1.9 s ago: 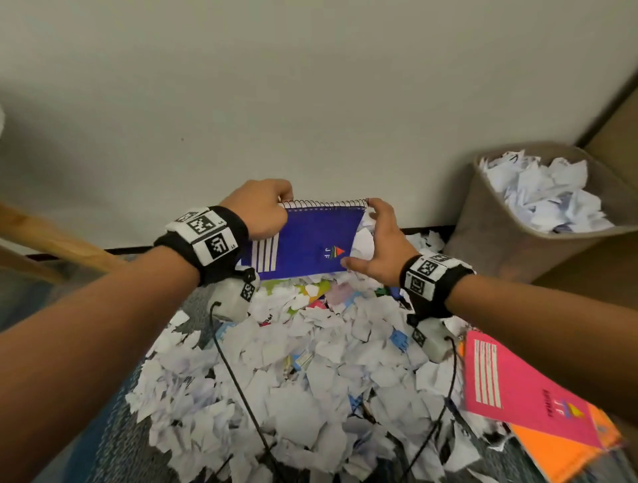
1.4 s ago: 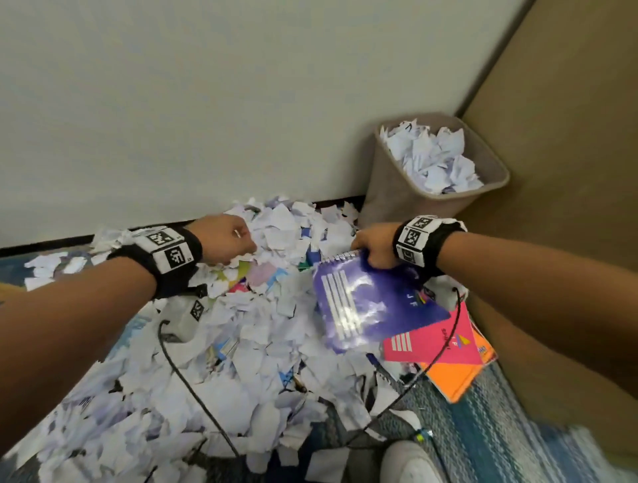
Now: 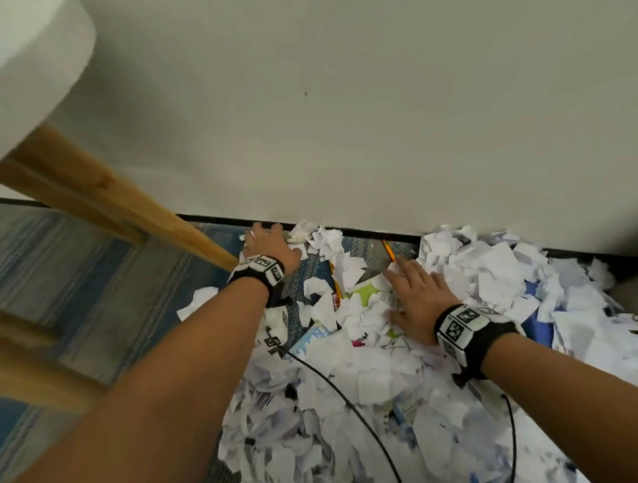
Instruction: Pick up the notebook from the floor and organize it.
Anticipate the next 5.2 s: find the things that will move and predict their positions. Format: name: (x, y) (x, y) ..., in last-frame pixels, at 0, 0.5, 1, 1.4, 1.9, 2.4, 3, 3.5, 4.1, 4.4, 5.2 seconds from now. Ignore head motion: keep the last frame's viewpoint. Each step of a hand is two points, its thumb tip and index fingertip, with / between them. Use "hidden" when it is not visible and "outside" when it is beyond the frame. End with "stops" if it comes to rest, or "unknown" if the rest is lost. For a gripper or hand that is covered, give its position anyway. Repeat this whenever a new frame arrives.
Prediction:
handful of white paper scraps: (299, 237) (323, 240) (319, 236) (252, 276) (222, 300) (268, 310) (272, 303) (249, 286) (252, 277) (263, 281) (229, 291)
handful of white paper scraps: hidden hidden (332, 249) (332, 249) (325, 257) (357, 240) (311, 266) (306, 273) (315, 275) (332, 262) (298, 287)
left hand: (297, 251)/(280, 231) (355, 239)/(314, 229) (308, 242)/(320, 236) (251, 277)/(250, 277) (222, 316)/(217, 292) (296, 328)/(282, 285) (278, 311)/(281, 299) (265, 300)/(256, 277) (250, 286)/(254, 272) (288, 290)/(264, 267) (234, 298)/(225, 283)
right hand: (385, 310)/(385, 267) (378, 311)/(376, 273) (381, 301)/(378, 279) (345, 286)/(322, 251) (344, 282)/(330, 266) (365, 248)/(352, 233) (297, 283)/(308, 247) (308, 324)/(302, 277) (319, 279)/(319, 278) (326, 270)/(328, 269) (324, 294)/(312, 271)

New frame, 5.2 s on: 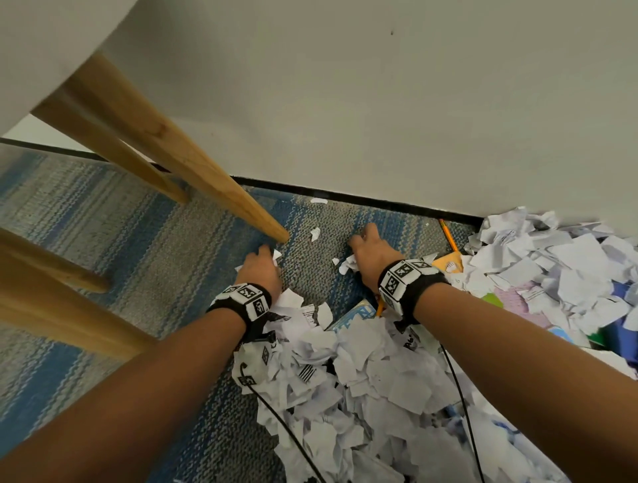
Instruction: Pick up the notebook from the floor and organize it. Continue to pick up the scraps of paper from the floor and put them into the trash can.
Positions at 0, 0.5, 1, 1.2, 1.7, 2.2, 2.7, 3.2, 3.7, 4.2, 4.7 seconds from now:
handful of white paper scraps: (269, 259) (265, 255) (256, 248) (283, 249) (317, 226) (339, 203) (625, 131) outside outside outside outside
handful of white paper scraps: (349, 263) (343, 258) (345, 257) (363, 236) (442, 232) (542, 230) outside hidden outside outside outside
left hand: (275, 266)/(266, 251) (272, 262)/(266, 259) (254, 254)/(252, 243) (282, 262)/(280, 256) (315, 238)/(313, 228) (343, 208)/(337, 207) outside/(616, 137) outside unknown
right hand: (370, 271)/(357, 245) (357, 263)/(340, 248) (351, 259)/(346, 256) (358, 238)/(361, 239) (433, 235)/(437, 236) (534, 233)/(537, 234) outside outside outside unknown

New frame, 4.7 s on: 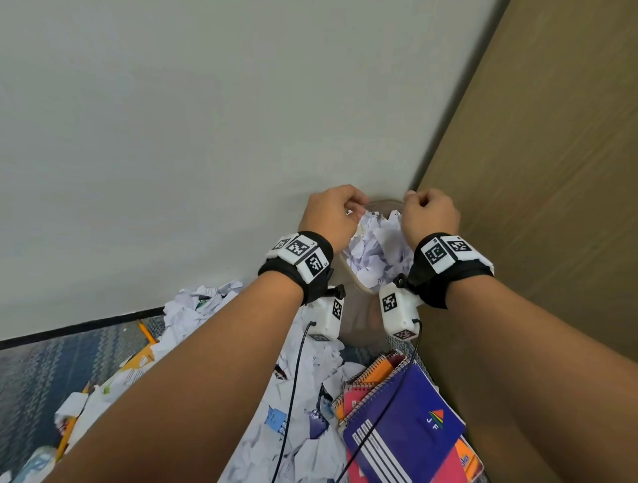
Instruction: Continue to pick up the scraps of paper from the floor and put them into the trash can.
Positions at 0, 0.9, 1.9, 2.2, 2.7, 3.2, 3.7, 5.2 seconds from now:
orange pencil: (69, 430) (69, 430) (99, 383) (101, 367) (114, 353) (92, 336) stops
clump of torn white paper: hidden hidden hidden hidden hidden (83, 436) (121, 414) (173, 432)
clump of torn white paper: hidden hidden hidden hidden hidden (158, 431) (181, 419) (232, 402)
left hand: (351, 211)/(366, 202) (92, 426)/(85, 411) (60, 465)/(52, 431) (74, 410)/(85, 403) (65, 385)/(59, 371) (88, 477)/(71, 407) (92, 444)/(110, 424) (150, 451)/(176, 427)
right hand: (415, 192)/(410, 204) (195, 380)/(196, 354) (193, 421)/(180, 400) (202, 400)/(198, 380) (213, 394)/(213, 370) (190, 481)/(156, 398) (209, 421)/(193, 419) (224, 419)/(233, 401)

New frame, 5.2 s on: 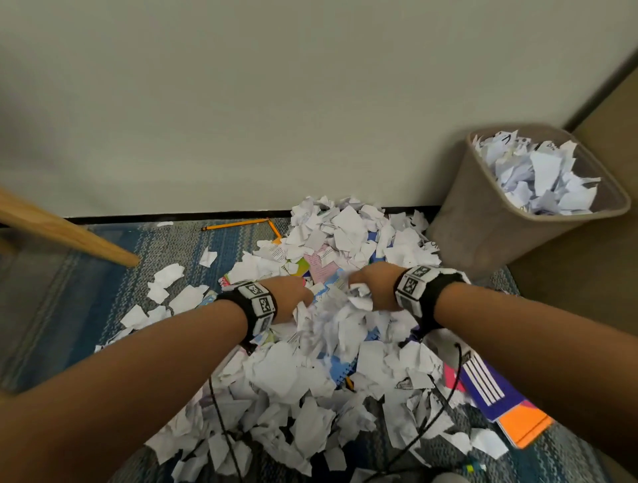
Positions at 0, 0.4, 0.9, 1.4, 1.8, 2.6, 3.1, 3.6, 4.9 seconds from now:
clump of torn white paper: (304, 304) (299, 255) (393, 188) (561, 147) (529, 166) (535, 152) hidden hidden hidden
clump of torn white paper: (357, 291) (411, 173) (574, 149) (537, 183) (556, 172) (549, 171) hidden hidden hidden
left hand: (291, 311)/(306, 302) (284, 258)/(301, 254) (380, 189)/(397, 178) (546, 145)/(558, 134) (525, 194)/(524, 177) (526, 112)/(537, 106) (271, 236)/(267, 239) (217, 294)/(216, 280) (227, 287)/(225, 265)
right hand: (350, 301)/(355, 292) (405, 200)/(404, 187) (557, 171)/(565, 153) (508, 200)/(522, 188) (517, 201)/(534, 184) (586, 115)/(574, 118) (413, 186)/(416, 187) (341, 313)/(338, 255) (335, 282)/(326, 257)

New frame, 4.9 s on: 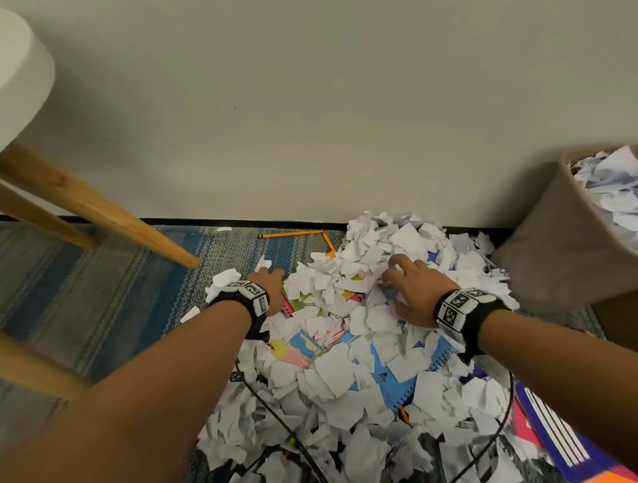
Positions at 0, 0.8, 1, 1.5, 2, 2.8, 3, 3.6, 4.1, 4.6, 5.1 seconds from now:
wad of white paper pieces: hidden (395, 243) (395, 243) (390, 276) (369, 322) (359, 310) (364, 273) (579, 138) outside outside outside
wad of white paper pieces: hidden hidden hidden (415, 305) (395, 323) (400, 331) (420, 295) outside outside outside outside
left hand: (280, 298)/(279, 274) (402, 268)/(381, 218) (415, 273)/(395, 224) (372, 285)/(382, 270) (354, 348)/(378, 302) (344, 309)/(353, 305) (349, 274)/(358, 273) (507, 160)/(522, 147) outside (623, 226)/(611, 217) outside
right hand: (393, 305)/(384, 277) (432, 284)/(473, 254) (424, 295)/(457, 264) (418, 303)/(429, 268) (393, 361)/(389, 298) (409, 348)/(396, 339) (420, 296)/(412, 296) outside (629, 216)/(629, 213) (634, 216)/outside outside

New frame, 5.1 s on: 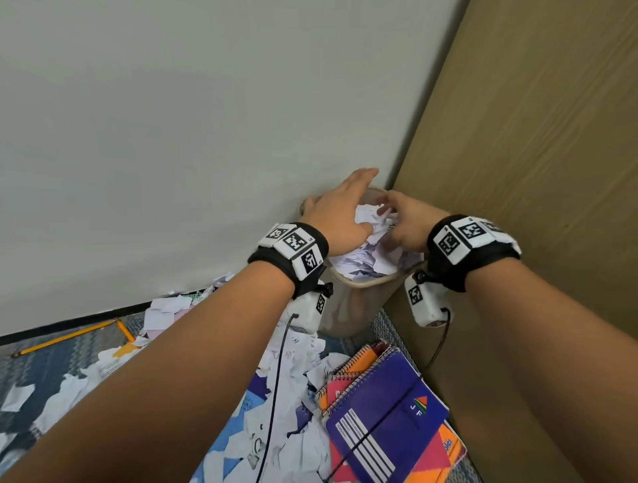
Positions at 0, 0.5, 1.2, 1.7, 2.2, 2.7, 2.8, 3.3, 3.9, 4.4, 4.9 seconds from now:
bunch of white paper scraps: hidden hidden (125, 332) (125, 332) (149, 316) (119, 333) (105, 341) (58, 428) outside outside outside
bunch of white paper scraps: hidden hidden (246, 297) (252, 294) (253, 291) (261, 284) (262, 280) (226, 336) (178, 390) (126, 415) (120, 420)
left hand: (364, 224)/(376, 169) (301, 190)/(316, 182) (173, 354)/(166, 313) (229, 348)/(222, 301) (199, 346)/(220, 323) (167, 346)/(179, 336) (162, 346)/(172, 338) (132, 390)/(161, 376) (92, 445)/(91, 402) (133, 415)/(122, 363) (94, 420)/(111, 390)
right hand: (381, 247)/(375, 204) (357, 181)/(346, 179) (246, 328)/(256, 294) (245, 313)/(273, 279) (236, 301)/(267, 285) (268, 291)/(271, 288) (267, 285)/(268, 283) (225, 344)/(213, 334) (189, 414)/(179, 386) (92, 482)/(126, 378) (119, 431)/(124, 395)

